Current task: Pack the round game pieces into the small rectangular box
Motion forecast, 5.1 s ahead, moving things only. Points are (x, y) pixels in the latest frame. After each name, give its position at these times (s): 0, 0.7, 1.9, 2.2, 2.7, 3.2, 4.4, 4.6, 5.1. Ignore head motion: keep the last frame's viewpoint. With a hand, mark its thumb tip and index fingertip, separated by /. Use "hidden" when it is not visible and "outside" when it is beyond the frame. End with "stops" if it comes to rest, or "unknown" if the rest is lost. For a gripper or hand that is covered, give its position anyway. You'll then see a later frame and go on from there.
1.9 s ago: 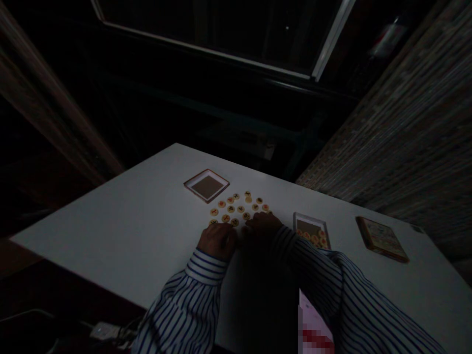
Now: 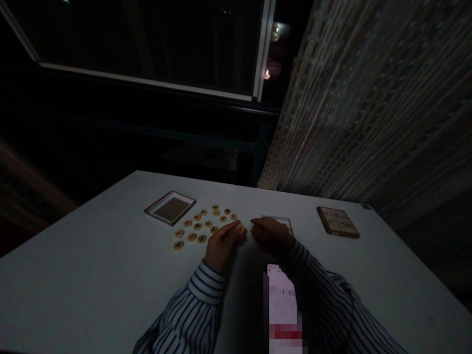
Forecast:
round wooden game piece: (241, 230) (260, 216) (269, 220) hidden hidden hidden hidden hidden hidden
left hand: (242, 229)/(239, 223) (267, 218)/(260, 214) (268, 220)/(268, 217) (269, 220)/(267, 219) (264, 221)/(263, 221) (263, 227)/(262, 225) stops
right hand: (253, 231)/(250, 223) (277, 223)/(273, 214) (271, 222)/(269, 221) (271, 222)/(271, 222) (280, 220)/(276, 216) (286, 221)/(283, 219) (283, 229)/(282, 229) stops

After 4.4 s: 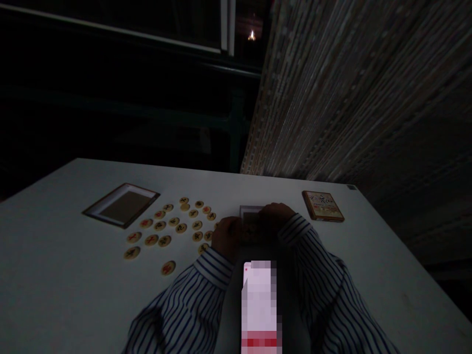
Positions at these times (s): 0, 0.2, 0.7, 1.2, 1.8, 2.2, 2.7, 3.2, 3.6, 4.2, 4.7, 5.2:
left hand: (238, 223)/(240, 220) (238, 224)/(240, 221) (238, 224)/(240, 221) (238, 224)/(239, 221) (238, 224)/(239, 221) (238, 224)/(239, 221) (238, 224)/(240, 221) (239, 224)/(240, 221) (236, 220)/(238, 218) (186, 211)/(190, 208) (147, 215)/(149, 206) (151, 217)/(156, 210)
right hand: (263, 221)/(263, 220) (263, 221)/(263, 221) (264, 219)/(264, 220) (264, 221)/(264, 220) (265, 220)/(264, 220) (267, 212)/(264, 210) (268, 211)/(265, 210) (269, 210)/(265, 209) (267, 209)/(261, 206) (232, 212)/(232, 211) (194, 212)/(200, 212) (176, 211)/(184, 212)

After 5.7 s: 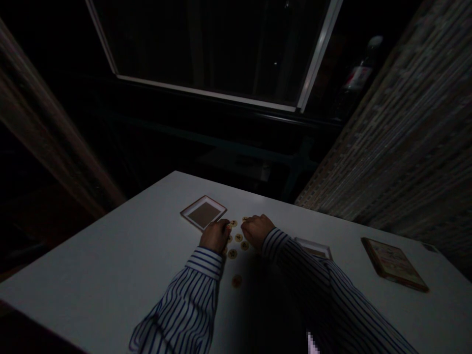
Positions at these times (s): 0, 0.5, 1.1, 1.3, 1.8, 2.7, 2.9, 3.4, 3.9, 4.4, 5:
round wooden game piece with red character: hidden hidden (229, 221) (230, 221) (238, 222) (276, 232) (285, 232) (303, 233) (323, 231) (326, 228) (322, 227)
left hand: (230, 227)/(230, 223) (229, 228)/(230, 224) (232, 222)/(230, 215) (233, 222)/(232, 214) (241, 226)/(238, 215) (280, 238)/(278, 224) (289, 239)/(287, 225) (306, 240)/(305, 227) (327, 238)/(327, 225) (330, 235)/(324, 221) (325, 226)/(319, 220)
right hand: (244, 230)/(246, 232) (245, 232)/(247, 234) (250, 231)/(251, 233) (253, 230)/(254, 232) (268, 231)/(265, 230) (308, 234)/(300, 230) (315, 234)/(307, 232) (324, 237)/(318, 236) (334, 234)/(327, 231) (334, 230)/(330, 226) (329, 233)/(322, 223)

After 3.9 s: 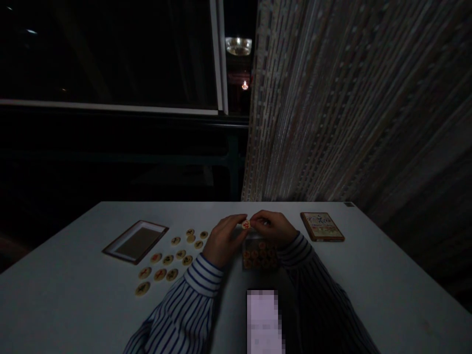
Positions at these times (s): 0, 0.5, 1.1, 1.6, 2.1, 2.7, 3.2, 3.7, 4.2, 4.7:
left hand: (246, 231)/(247, 218) (249, 227)/(247, 215) (243, 220)/(243, 215) stops

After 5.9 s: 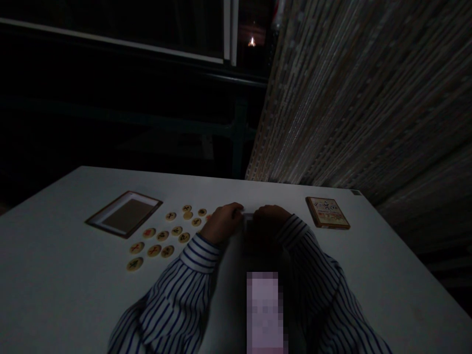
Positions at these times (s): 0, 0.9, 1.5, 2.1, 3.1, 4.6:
left hand: (243, 215)/(246, 210) (243, 216)/(246, 212) (242, 215)/(246, 211) (243, 216)/(246, 212) (242, 215)/(245, 211) (247, 253)/(249, 244)
right hand: (255, 225)/(257, 223) (255, 229)/(258, 227) (255, 229)/(258, 228) (255, 231)/(258, 228) (263, 218)/(259, 216) (281, 239)/(276, 228)

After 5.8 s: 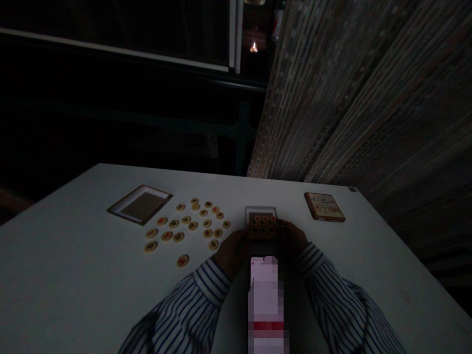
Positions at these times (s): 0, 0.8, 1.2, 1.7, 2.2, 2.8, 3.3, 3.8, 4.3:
round wooden game piece with red character: (215, 209) (215, 209) (215, 209) hidden hidden (215, 209) (214, 205) (222, 197) (237, 199)
left hand: (249, 241)/(252, 234) (248, 239)/(251, 232) (234, 223)/(237, 215) (215, 203)/(219, 196) unknown
right hand: (279, 230)/(275, 220) (283, 228)/(279, 219) (280, 217)/(276, 210) (260, 198)/(254, 192) (249, 198)/(244, 195) (249, 199)/(244, 194) (251, 198)/(247, 192) (252, 197)/(247, 192) (246, 200)/(244, 198)

